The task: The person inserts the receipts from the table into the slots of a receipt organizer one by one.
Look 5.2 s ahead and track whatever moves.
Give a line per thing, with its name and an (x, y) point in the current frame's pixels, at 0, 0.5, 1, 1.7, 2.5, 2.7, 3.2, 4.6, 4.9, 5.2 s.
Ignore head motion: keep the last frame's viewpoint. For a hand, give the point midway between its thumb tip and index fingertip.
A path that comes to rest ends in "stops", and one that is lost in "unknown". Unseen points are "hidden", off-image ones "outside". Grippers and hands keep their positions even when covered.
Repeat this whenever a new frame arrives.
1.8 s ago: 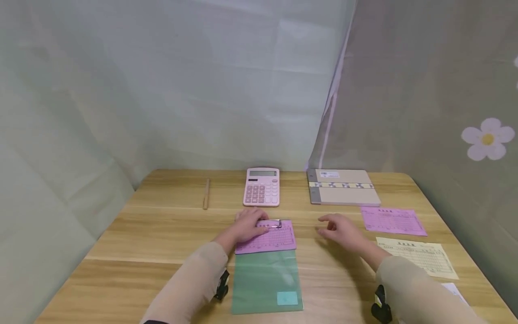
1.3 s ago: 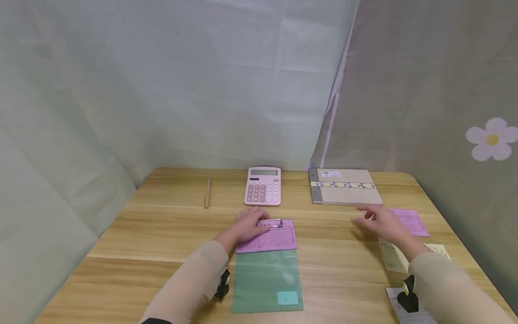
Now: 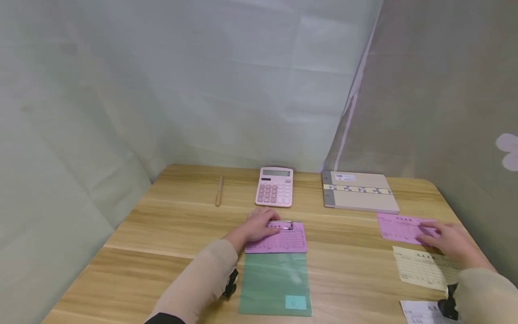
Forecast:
pink receipt: (410, 229) (411, 229) (409, 230) (404, 230) (389, 230) (381, 227) (361, 223) (284, 256) (283, 255) (279, 253)
right hand: (412, 231) (418, 232) (415, 233) (411, 233) (398, 224) (390, 219) (372, 211) (296, 240) (293, 240) (290, 240)

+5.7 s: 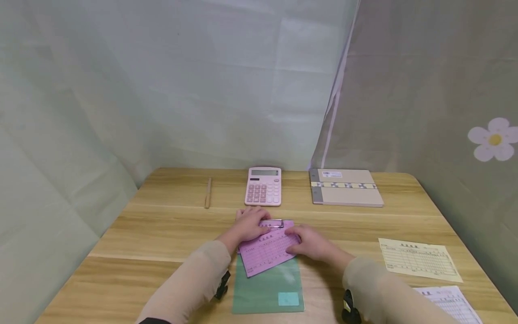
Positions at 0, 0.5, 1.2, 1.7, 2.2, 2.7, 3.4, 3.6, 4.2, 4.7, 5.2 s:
pink receipt: (269, 250) (268, 249) (265, 240) stops
right hand: (276, 242) (275, 242) (273, 237) (273, 235) (273, 235) (319, 229) (371, 234) (384, 237) (408, 244) (430, 257) (425, 255)

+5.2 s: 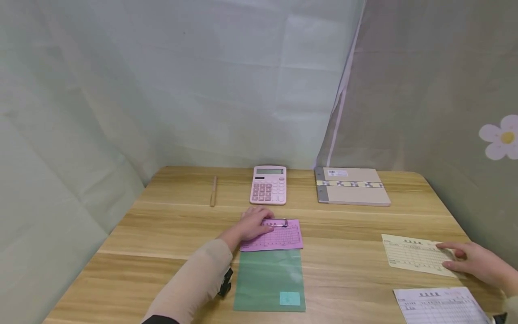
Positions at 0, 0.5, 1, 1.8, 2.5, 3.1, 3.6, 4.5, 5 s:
yellow receipt: (422, 255) (419, 251) (414, 249) (386, 238) (349, 218) (323, 224) (301, 243) (278, 252) (275, 250)
right hand: (433, 255) (430, 253) (425, 250) (396, 234) (360, 209) (332, 214) (308, 231) (284, 239) (281, 240)

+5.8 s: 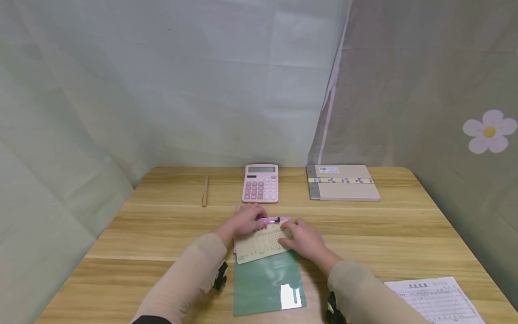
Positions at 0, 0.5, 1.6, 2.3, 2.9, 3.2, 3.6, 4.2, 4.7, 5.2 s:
white receipt: (432, 302) (432, 302) (432, 302) (432, 302) (424, 299) (420, 296) (397, 280) (392, 273) (388, 263) (381, 254)
right hand: (271, 236) (270, 232) (330, 236) (386, 254) (427, 278) (420, 275) (397, 261) (407, 266) (403, 260) (398, 253)

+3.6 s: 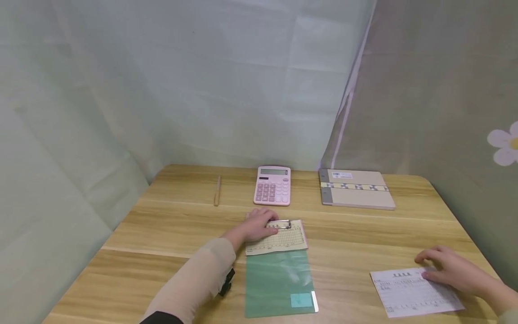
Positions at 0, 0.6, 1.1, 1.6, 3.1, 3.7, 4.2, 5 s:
white receipt: (416, 292) (409, 285) (405, 275) (398, 265) (368, 246) (334, 231) (307, 244) (280, 256)
right hand: (412, 272) (422, 277) (418, 271) (412, 264) (378, 234) (346, 221) (315, 230) (289, 240)

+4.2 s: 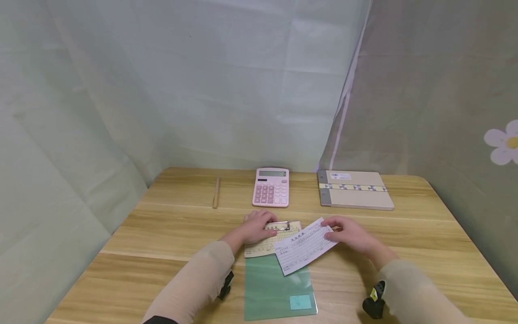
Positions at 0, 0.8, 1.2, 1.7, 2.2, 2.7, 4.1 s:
yellow receipt: (270, 238) (270, 238) (270, 238) (270, 238) (287, 228) hidden hidden
white receipt: (306, 246) (279, 257) (277, 259) (274, 254) (274, 251) (273, 243) (286, 243)
green clipboard: (277, 269) (277, 269) (277, 269) (278, 270) (276, 270) (277, 270) (287, 272)
right hand: (314, 231) (288, 241) (285, 243) (282, 244) (280, 242) (279, 237) (294, 242)

